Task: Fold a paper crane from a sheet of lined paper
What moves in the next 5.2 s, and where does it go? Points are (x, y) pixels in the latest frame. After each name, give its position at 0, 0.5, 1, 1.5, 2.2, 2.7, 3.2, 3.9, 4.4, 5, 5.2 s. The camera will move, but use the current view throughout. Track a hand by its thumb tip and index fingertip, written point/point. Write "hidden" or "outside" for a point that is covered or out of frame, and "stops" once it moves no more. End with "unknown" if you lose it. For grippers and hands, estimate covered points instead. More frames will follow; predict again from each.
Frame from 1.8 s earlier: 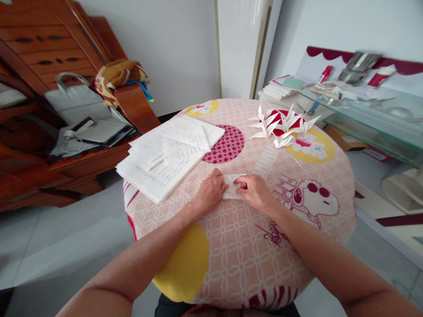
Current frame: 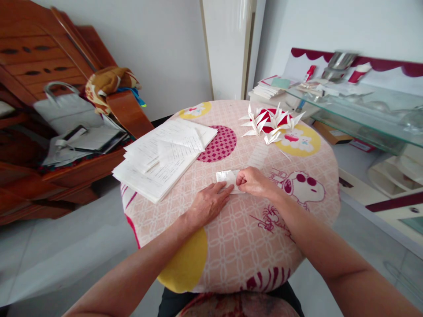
left hand: (227, 197)/(232, 187) (229, 199)/(236, 190) (231, 201)/(236, 190) (230, 200)/(234, 189) (220, 177)/(217, 167) (228, 179)/(229, 164) (231, 177)/(231, 165) (225, 171)/(225, 160) (225, 171)/(226, 161) stops
right hand: (243, 187)/(238, 189) (241, 188)/(238, 189) (246, 188)/(242, 190) (245, 190)/(243, 191) (247, 189)/(245, 192) (238, 178)/(244, 184) (233, 178)/(242, 183) (231, 179)/(234, 184) (229, 178)/(232, 183) (229, 180)/(233, 184) (231, 176)/(236, 181)

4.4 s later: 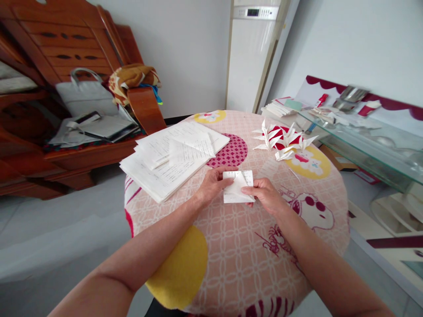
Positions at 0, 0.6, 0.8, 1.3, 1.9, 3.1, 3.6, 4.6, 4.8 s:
left hand: (236, 181)/(237, 171) (237, 182)/(238, 172) (236, 184)/(238, 174) (232, 177)/(235, 181) (232, 190)/(229, 195) (226, 192)/(223, 197) stops
right hand: (240, 189)/(241, 195) (239, 191)/(241, 196) (241, 188)/(245, 193) (251, 181)/(247, 188) (242, 192)/(240, 197) (239, 193)/(243, 199) stops

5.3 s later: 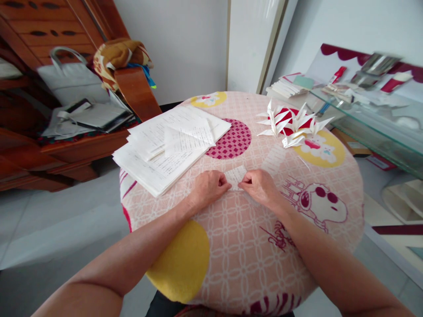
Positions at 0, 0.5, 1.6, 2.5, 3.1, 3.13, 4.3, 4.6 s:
left hand: (226, 184)/(223, 188) (226, 183)/(223, 187) (233, 190)/(237, 192) (232, 192)/(244, 190) (235, 194)/(242, 189) (235, 194)/(242, 189) (230, 195)/(239, 192) (225, 192)/(230, 197)
right hand: (241, 184)/(244, 190) (241, 183)/(244, 190) (252, 182)/(258, 189) (253, 186)/(252, 191) (248, 186)/(252, 190) (248, 186)/(252, 190) (256, 189)/(255, 191) (256, 189)/(256, 191)

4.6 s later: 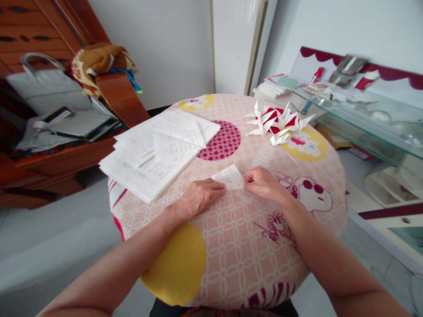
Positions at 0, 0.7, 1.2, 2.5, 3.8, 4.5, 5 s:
folded square of lined paper: (231, 178) (231, 179) (228, 169) (231, 190) (233, 187) (238, 186) (239, 183)
left hand: (218, 193)/(223, 197) (224, 180)/(226, 162) (225, 174)/(223, 159) (229, 174)/(223, 180) (219, 187)/(225, 183) (238, 198)/(239, 196) (236, 194)/(238, 194)
right hand: (248, 187)/(248, 189) (249, 186)/(248, 188) (241, 178)/(248, 186) (235, 187)/(242, 191) (237, 178)/(234, 173) (246, 182)/(237, 184) (251, 187)/(241, 187)

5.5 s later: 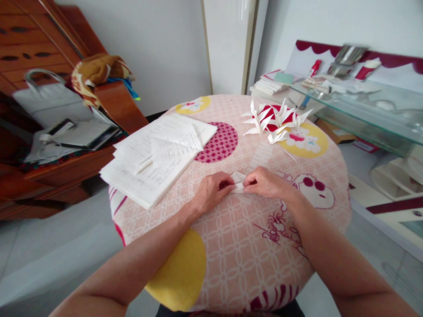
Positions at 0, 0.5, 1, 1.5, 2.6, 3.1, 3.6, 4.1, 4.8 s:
folded square of lined paper: (239, 183) (239, 182) (239, 183) (239, 183) (239, 183) (239, 183) (231, 184) stops
left hand: (233, 186)/(233, 188) (232, 185)/(234, 183) (232, 186)/(234, 183) (231, 187)/(233, 183) (232, 187)/(233, 183) (231, 187)/(233, 183) (223, 187)/(226, 183) (222, 188)/(224, 186) (219, 192)/(225, 187)
right hand: (247, 190)/(251, 195) (244, 187)/(248, 194) (243, 189)/(249, 196) (244, 188)/(250, 195) (244, 190)/(248, 192) (250, 188)/(249, 189) (236, 186)/(236, 187) (234, 191)/(236, 186) (230, 189)/(233, 187)

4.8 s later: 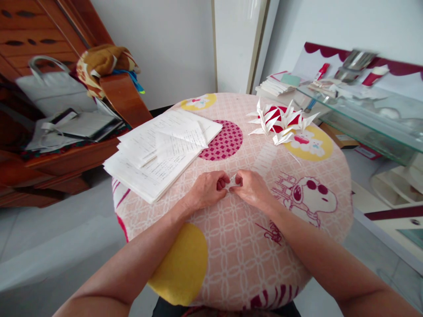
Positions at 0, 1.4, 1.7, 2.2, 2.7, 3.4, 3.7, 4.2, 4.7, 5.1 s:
folded square of lined paper: (232, 183) (231, 183) (233, 184) (234, 170) (235, 181) (236, 180) (236, 180) (236, 182) (235, 185) (234, 186)
left hand: (222, 190)/(228, 185) (232, 181)/(230, 180) (231, 180)/(225, 183) (231, 173)/(224, 176) (229, 179)/(226, 178) (231, 190)/(241, 186) (232, 191)/(240, 187) (233, 190)/(240, 186) (231, 192)/(241, 186) (228, 190)/(233, 192)
right hand: (233, 188)/(236, 186) (237, 186)/(236, 184) (236, 185)/(239, 183) (242, 169)/(246, 173) (240, 174)/(240, 174) (238, 167)/(230, 167) (237, 169)/(231, 170) (237, 169)/(231, 172) (235, 177)/(236, 185) (235, 181)/(235, 188)

